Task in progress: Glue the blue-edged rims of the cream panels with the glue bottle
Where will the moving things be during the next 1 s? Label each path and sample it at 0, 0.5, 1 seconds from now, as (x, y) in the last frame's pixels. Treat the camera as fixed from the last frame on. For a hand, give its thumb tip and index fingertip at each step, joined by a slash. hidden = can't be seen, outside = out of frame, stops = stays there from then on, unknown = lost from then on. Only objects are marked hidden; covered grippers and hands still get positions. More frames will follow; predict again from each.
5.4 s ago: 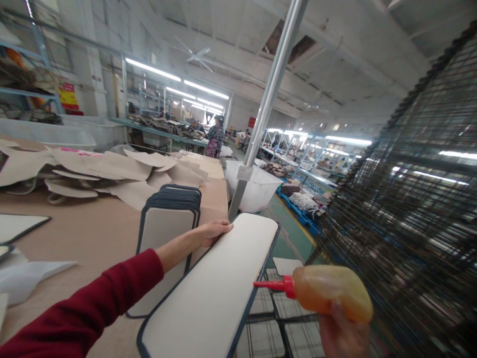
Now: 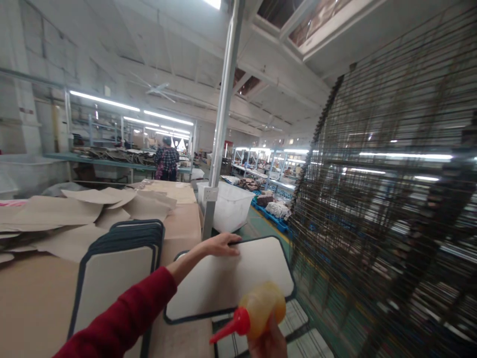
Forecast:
blue-edged cream panel: (230, 279) (210, 289) (205, 294)
left hand: (240, 254)/(241, 245) (225, 258)/(236, 247) (222, 263)/(234, 255)

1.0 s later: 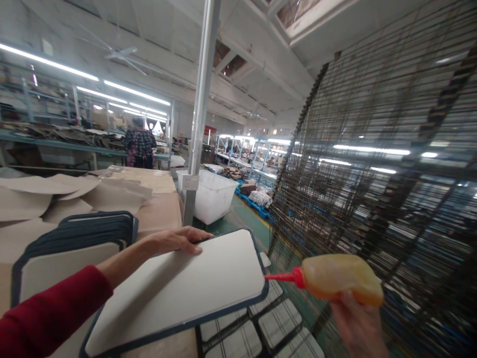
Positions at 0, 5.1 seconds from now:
glue bottle with red nozzle: (339, 277) (290, 263)
blue-edged cream panel: (183, 288) (214, 287)
left hand: (202, 255)/(215, 246) (212, 257)/(227, 243)
right hand: (335, 282)/(348, 266) (290, 267)/(302, 259)

